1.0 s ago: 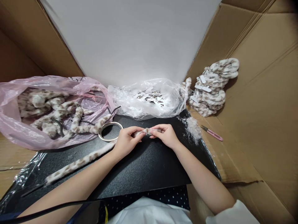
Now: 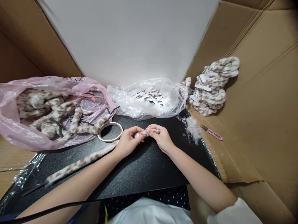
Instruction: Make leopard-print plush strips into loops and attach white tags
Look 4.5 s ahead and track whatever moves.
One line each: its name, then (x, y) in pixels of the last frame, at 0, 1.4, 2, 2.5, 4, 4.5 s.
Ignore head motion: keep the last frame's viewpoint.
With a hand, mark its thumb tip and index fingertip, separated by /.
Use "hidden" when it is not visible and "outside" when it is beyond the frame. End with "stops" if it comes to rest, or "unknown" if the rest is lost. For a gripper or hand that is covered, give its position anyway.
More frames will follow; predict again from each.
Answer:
right hand: (146, 132)/(147, 132) (145, 138)/(144, 129) (147, 135)/(147, 133) (146, 137)/(147, 131) (146, 133)/(145, 131) (145, 137)/(145, 131)

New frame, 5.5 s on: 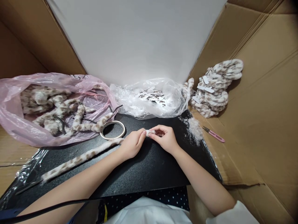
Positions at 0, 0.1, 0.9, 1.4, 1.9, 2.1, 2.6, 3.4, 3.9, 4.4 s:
leopard-print plush strip: (94, 152) (94, 152) (96, 152) (99, 150) (101, 150) (99, 150) (97, 150) (88, 154) (103, 156) (98, 151)
left hand: (147, 132)/(143, 141) (147, 132)/(144, 141) (148, 133)/(146, 142) (147, 131)/(143, 143) (145, 126)/(142, 136) (144, 125)/(141, 136) (147, 131)/(147, 141) (145, 136)/(140, 141) (140, 131)/(132, 139) (147, 131)/(143, 138)
right hand: (148, 135)/(149, 132) (146, 136)/(148, 133) (145, 140)/(145, 128) (145, 138)/(146, 137) (144, 136)/(141, 136) (147, 133)/(144, 126) (146, 136)/(146, 137) (151, 134)/(150, 136) (157, 128)/(155, 130) (151, 130)/(153, 128)

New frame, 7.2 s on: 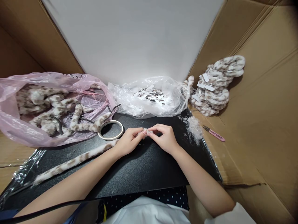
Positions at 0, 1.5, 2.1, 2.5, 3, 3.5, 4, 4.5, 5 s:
left hand: (146, 132)/(142, 140) (147, 132)/(143, 141) (146, 130)/(139, 138) (145, 131)/(140, 139) (147, 131)/(141, 140) (146, 131)/(143, 139) (145, 131)/(138, 140) stops
right hand: (147, 133)/(145, 133) (144, 135)/(145, 135) (144, 136)/(142, 129) (146, 133)/(145, 133) (145, 134)/(144, 135) (146, 132)/(142, 131) (156, 123)/(153, 121) (164, 117)/(156, 116) (179, 114)/(177, 119)

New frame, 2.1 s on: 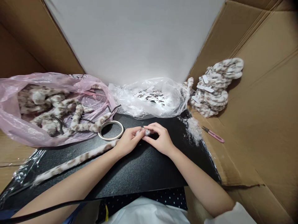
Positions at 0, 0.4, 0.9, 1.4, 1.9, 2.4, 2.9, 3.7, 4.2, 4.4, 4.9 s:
leopard-print plush strip: (92, 153) (91, 153) (93, 153) (93, 153) (94, 152) (94, 152) (94, 153) (96, 152) stops
right hand: (144, 137)/(143, 130) (147, 133)/(146, 134) (145, 135)/(144, 136) (147, 132)/(142, 131) (156, 124)/(153, 122) (164, 118)/(156, 117) (179, 115)/(177, 120) (164, 127)/(161, 119) (171, 126)/(170, 128) (186, 123)/(184, 124) (155, 134)/(152, 132)

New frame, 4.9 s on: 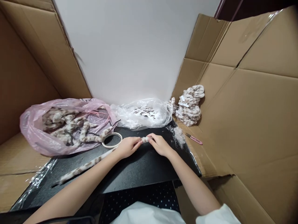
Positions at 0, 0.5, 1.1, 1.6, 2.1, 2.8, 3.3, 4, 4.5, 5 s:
leopard-print plush strip: (102, 157) (127, 147) (121, 158) (123, 165) (120, 157) (118, 148) (122, 151) (131, 139) (118, 147) (114, 147)
left hand: (142, 142)/(137, 148) (126, 151)/(121, 155) (82, 170)/(94, 152) (108, 164)/(112, 158) (81, 136)/(82, 145) (56, 140)/(56, 146) (110, 130)/(108, 134) (134, 137)/(130, 145) (121, 125)/(117, 131) (112, 123)/(109, 127)
right hand: (148, 140)/(145, 139) (165, 137)/(165, 141) (148, 154)/(146, 147) (116, 160)/(113, 164) (125, 159)/(125, 162) (151, 143)/(151, 147) (147, 139)/(149, 143) (156, 130)/(158, 137) (160, 130)/(156, 133) (166, 128)/(163, 123)

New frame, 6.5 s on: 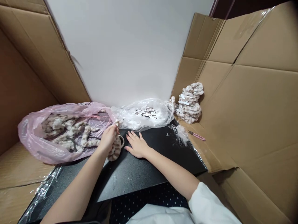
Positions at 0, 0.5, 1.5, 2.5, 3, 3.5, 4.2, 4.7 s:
leopard-print plush strip: (115, 151) (119, 151) (122, 152) (123, 153) (126, 162) (126, 164) stops
left hand: (117, 125)/(116, 130) (119, 126)/(119, 133) (123, 127)/(123, 135) (126, 128)/(125, 136) (139, 137)/(135, 144) (142, 138)/(140, 145) (144, 141)/(140, 148) (143, 140)/(139, 148)
right hand: (124, 147)/(124, 136) (143, 146)/(145, 134) (161, 155)/(160, 140) (193, 113)/(183, 112) (145, 132)/(143, 130) (145, 136)/(144, 133) (140, 143)/(141, 143) (145, 135)/(143, 134)

